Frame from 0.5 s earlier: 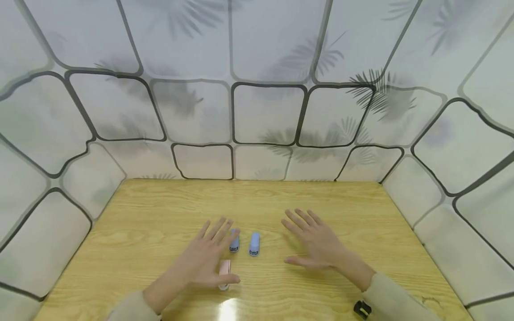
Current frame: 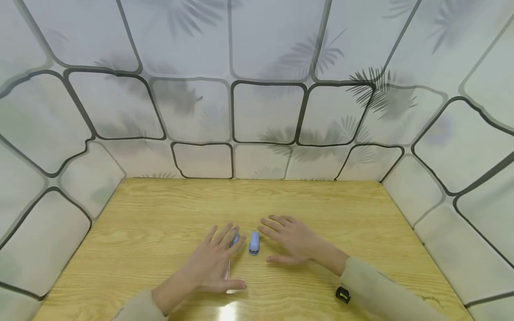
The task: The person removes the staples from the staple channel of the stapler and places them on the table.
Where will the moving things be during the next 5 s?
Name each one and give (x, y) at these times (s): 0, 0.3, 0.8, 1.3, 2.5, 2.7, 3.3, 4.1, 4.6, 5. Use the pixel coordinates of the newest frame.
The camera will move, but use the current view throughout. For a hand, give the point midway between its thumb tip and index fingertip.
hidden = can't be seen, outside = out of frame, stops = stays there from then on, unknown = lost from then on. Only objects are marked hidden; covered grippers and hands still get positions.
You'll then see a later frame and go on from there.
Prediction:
small blue stapler: (254, 243) (254, 243) (256, 247) (267, 249) (286, 245) (288, 245) (290, 244) (290, 242) (294, 244) (297, 244)
left hand: (247, 259) (247, 259) (249, 260) (258, 253) (279, 251) (280, 248) stops
right hand: (262, 242) (256, 243) (255, 246) (268, 245) (291, 245) (293, 244) (289, 245) (291, 243) (296, 242) (303, 240)

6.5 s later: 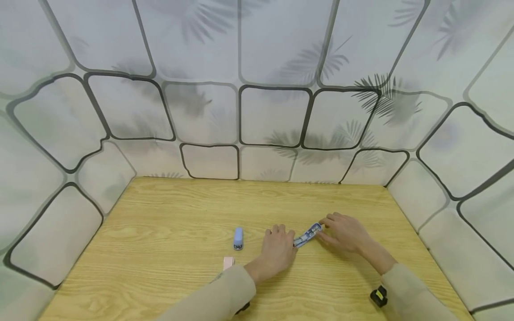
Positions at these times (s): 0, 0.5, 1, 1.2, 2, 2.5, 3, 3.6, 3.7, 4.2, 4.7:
right hand: (319, 230) (316, 226) (321, 229) (318, 232) (302, 241) (298, 241) (298, 243) (313, 235) (316, 236) (318, 242) (314, 247)

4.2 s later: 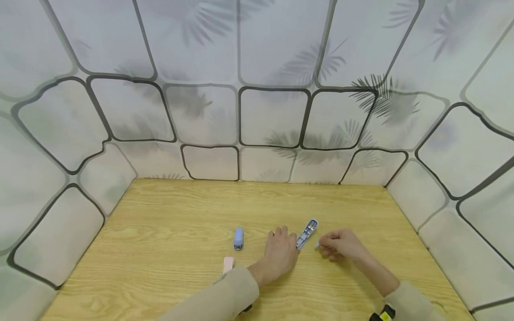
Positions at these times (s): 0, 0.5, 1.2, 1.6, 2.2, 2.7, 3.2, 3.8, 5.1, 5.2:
small blue stapler: (239, 238) (239, 238) (239, 238) (239, 238) (239, 238) (239, 238) (238, 236) (245, 240) (271, 248) (270, 249)
left hand: (293, 248) (294, 248) (294, 249) (287, 245) (243, 235) (235, 242) (237, 243) (244, 245) (265, 253) (264, 254)
right hand: (318, 242) (314, 246) (316, 243) (306, 234) (274, 233) (249, 233) (239, 235) (248, 238) (275, 246) (274, 246)

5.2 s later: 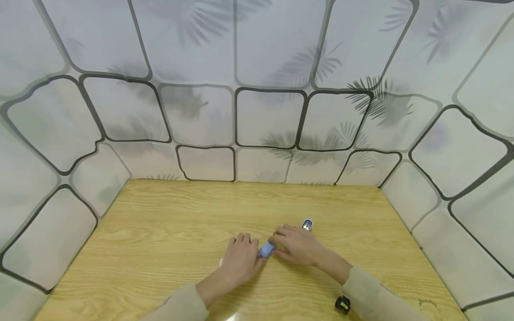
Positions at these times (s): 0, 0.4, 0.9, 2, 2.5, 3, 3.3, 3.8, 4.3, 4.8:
small blue stapler: (267, 250) (268, 251) (267, 251) (269, 247) (270, 245) (272, 244) (273, 241) (275, 237) (273, 238) (272, 240)
right hand: (271, 247) (266, 251) (266, 250) (267, 247) (269, 239) (276, 234) (278, 231) (280, 228) (281, 229) (273, 239)

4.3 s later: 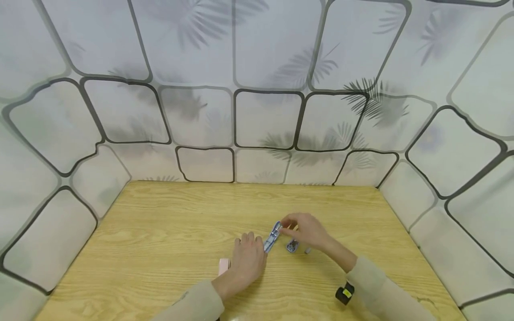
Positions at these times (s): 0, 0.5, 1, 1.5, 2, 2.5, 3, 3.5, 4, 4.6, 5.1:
small pink stapler: (223, 267) (223, 267) (223, 267) (223, 267) (223, 267) (223, 267) (223, 267) (223, 267) (224, 271) (224, 262) (228, 249)
strip of silver staples: hidden hidden hidden (267, 245) (276, 256) (271, 264) stops
left hand: (260, 253) (261, 253) (261, 254) (261, 254) (261, 253) (260, 253) (245, 256) (224, 272) (220, 284) (218, 271) (223, 256)
right hand: (280, 229) (272, 239) (266, 244) (268, 243) (277, 252) (274, 260) (266, 253) (240, 261) (225, 267) (228, 257) (233, 245)

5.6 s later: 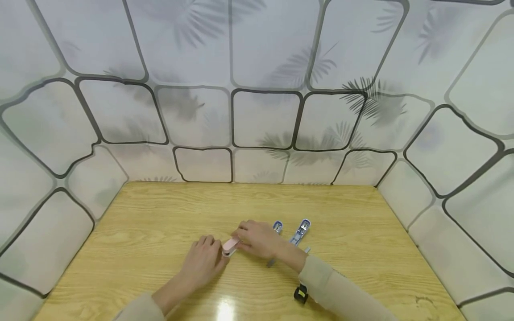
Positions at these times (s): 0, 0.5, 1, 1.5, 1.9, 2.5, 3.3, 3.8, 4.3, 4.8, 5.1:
right hand: (234, 241) (231, 246) (232, 245) (232, 242) (236, 235) (242, 229) (247, 228) (250, 229) (244, 236) (234, 245) (231, 247)

